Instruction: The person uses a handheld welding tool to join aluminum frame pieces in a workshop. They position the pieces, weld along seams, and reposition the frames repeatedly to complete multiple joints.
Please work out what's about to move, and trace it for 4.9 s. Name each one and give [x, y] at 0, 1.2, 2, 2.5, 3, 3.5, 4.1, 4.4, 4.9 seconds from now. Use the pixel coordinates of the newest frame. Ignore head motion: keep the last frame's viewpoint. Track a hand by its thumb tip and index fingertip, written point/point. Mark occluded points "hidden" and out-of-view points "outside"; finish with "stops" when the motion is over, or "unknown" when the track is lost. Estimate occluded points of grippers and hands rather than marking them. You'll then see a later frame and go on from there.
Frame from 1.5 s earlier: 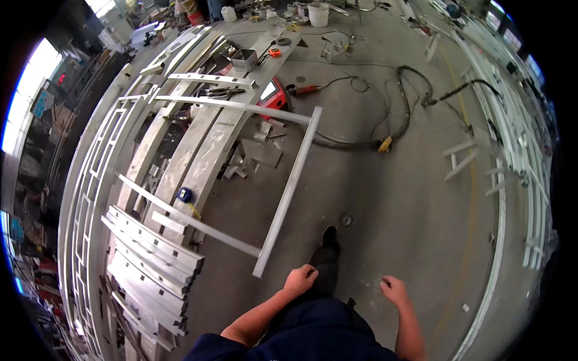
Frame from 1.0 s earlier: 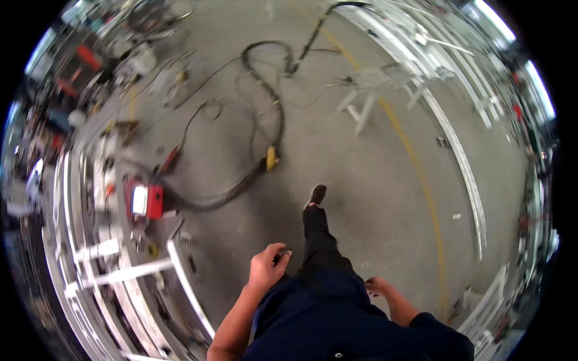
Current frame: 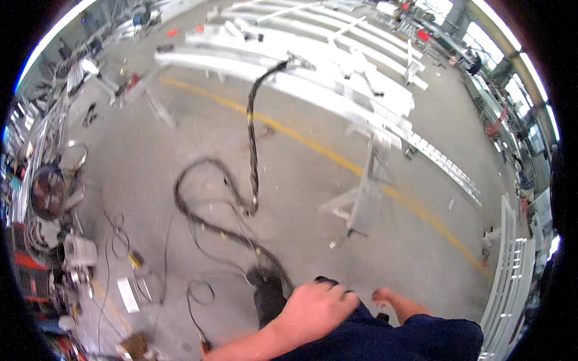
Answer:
silver handheld welding gun: [299, 61] [299, 61] [301, 63] [298, 63] [291, 73] [276, 70] [256, 62] [249, 56] [224, 54]
curved aluminum square tube: hidden hidden hidden hidden hidden hidden [283, 37] [272, 27] [230, 8]
left hand: [349, 309]/[346, 305] [205, 113]/[205, 114] [266, 53]/[272, 48] [304, 55]/[310, 50] [276, 55]/[280, 51] [259, 75]/[266, 70] [269, 36]/[274, 33] [253, 27]/[258, 23] [232, 14]/[234, 12]
right hand: [372, 298]/[372, 296] [259, 158]/[264, 162] [275, 76]/[287, 79] [280, 73]/[289, 75] [282, 93]/[288, 93] [254, 94]/[256, 99] [237, 86]/[240, 88] [232, 77]/[241, 81] [210, 71]/[221, 76]

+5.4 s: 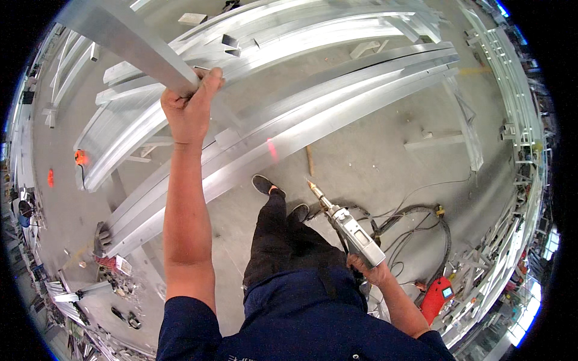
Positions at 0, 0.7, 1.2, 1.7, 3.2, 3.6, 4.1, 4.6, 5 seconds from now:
silver handheld welding gun: [354, 232] [330, 233] [321, 274] outside [233, 238] [235, 242] [221, 235] [233, 230] [234, 229]
curved aluminum square tube: [167, 70] [205, 55] [203, 53] [215, 25] [250, 49] [250, 63] [250, 61] [251, 73] [262, 70]
left hand: [212, 71]/[210, 68] [230, 75]/[228, 71] [243, 86]/[236, 88] [240, 82]/[237, 82] [253, 84]/[228, 96] [251, 99]/[226, 106] [253, 95]/[228, 105] [251, 101]/[226, 109] [258, 99]/[234, 105]
right hand: [349, 261]/[350, 246] [319, 261]/[326, 246] [301, 291]/[315, 282] outside [219, 243]/[210, 233] [219, 249]/[215, 236] [200, 240]/[207, 231] [217, 242]/[211, 227] [214, 237]/[212, 228]

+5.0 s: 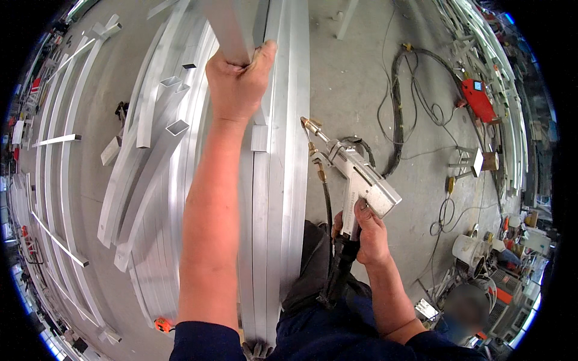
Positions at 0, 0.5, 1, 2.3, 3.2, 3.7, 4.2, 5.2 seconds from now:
silver handheld welding gun: [361, 176] [356, 178] [353, 178] [341, 178] [321, 151] [326, 150] [327, 149] [331, 159]
curved aluminum square tube: [235, 47] [240, 48] [240, 47] [227, 40] [215, 43] stops
left hand: [270, 48]/[256, 72] [269, 46]/[261, 73] [271, 45]/[260, 70] [270, 44]/[250, 72] [264, 46]/[255, 65] [263, 46]/[252, 59] [262, 48]/[251, 60] [261, 46]/[249, 66]
right hand: [359, 201]/[344, 204] [359, 200]/[340, 213] [354, 202]/[337, 210] [333, 200]/[323, 200] [318, 171]/[308, 185] [326, 165]/[314, 181] [326, 164]/[313, 179] [326, 178]/[317, 187]

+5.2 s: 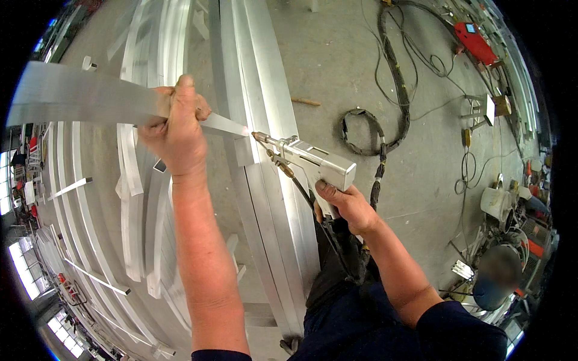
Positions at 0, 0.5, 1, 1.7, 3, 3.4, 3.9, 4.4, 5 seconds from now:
silver handheld welding gun: [316, 165] [350, 119] [327, 164] [338, 189] hidden hidden hidden hidden hidden
curved aluminum square tube: [140, 104] [143, 102] [143, 101] [117, 122] [45, 154] outside hidden hidden hidden
left hand: [188, 79]/[185, 106] [189, 77]/[187, 100] [183, 80]/[182, 101] [236, 172]/[205, 162] [44, 131]/[54, 144] outside unknown
right hand: [317, 183]/[312, 192] [360, 139]/[335, 153] [331, 180]/[319, 196] [343, 216]/[333, 207] outside outside/[184, 350] unknown

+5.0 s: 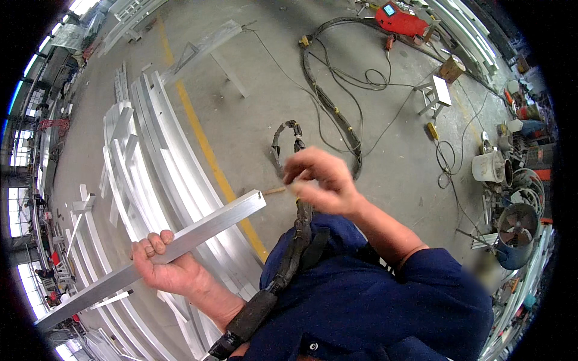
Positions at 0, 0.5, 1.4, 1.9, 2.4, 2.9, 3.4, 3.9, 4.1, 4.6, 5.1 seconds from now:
silver handheld welding gun: hidden hidden hidden hidden hidden hidden [206, 250] [254, 232] [256, 236] [256, 259] [236, 275]
curved aluminum square tube: [144, 264] [148, 266] [139, 253] [133, 258] [78, 248] [148, 116] [161, 266] [164, 333] [165, 335] [173, 327] [196, 355]
left hand: [135, 244]/[147, 258] [138, 243]/[144, 256] [130, 232]/[139, 248] [131, 232]/[139, 248] [152, 218]/[156, 231] [204, 192]/[200, 203] [198, 279]/[201, 289] [180, 321]/[181, 319] [173, 321]/[173, 323] [183, 309]/[187, 313] [197, 337]/[197, 337]
right hand: [296, 190]/[289, 162] [275, 202]/[276, 193] [271, 176]/[275, 190] [269, 262]/[269, 258] [256, 337]/[248, 313] [264, 346]/[269, 340] [266, 259]/[238, 250] [292, 236]/[281, 221] [293, 239]/[280, 224] [290, 258]/[281, 243] [274, 271]/[267, 256]

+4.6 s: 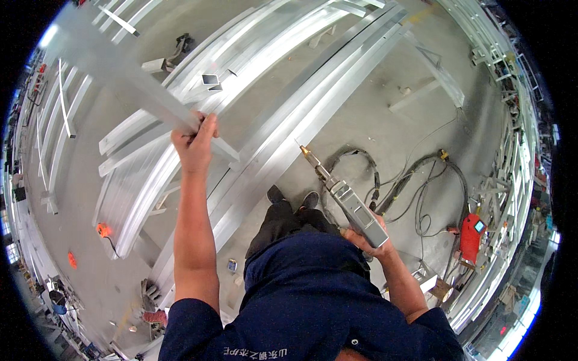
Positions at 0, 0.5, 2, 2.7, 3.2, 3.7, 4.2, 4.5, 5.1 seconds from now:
silver handheld welding gun: [354, 209] [342, 197] [459, 156] [457, 96] [456, 99] [462, 96] [430, 72] [420, 68] [412, 50]
curved aluminum square tube: [167, 108] [133, 165] [300, 61] [424, 32] [437, 11] [430, 4] outside outside outside
left hand: [210, 117]/[205, 124] [171, 154]/[168, 154] [263, 36]/[261, 44] [431, 7]/[429, 9] [429, 6]/[429, 6] [420, 8]/[416, 6] outside outside outside
right hand: [345, 234]/[349, 217] [333, 227]/[339, 211] [444, 158]/[444, 162] [452, 97]/[452, 101] [451, 104]/[452, 107] [458, 101]/[458, 103] [433, 83]/[430, 82] [428, 76]/[422, 71] [421, 54]/[414, 58]

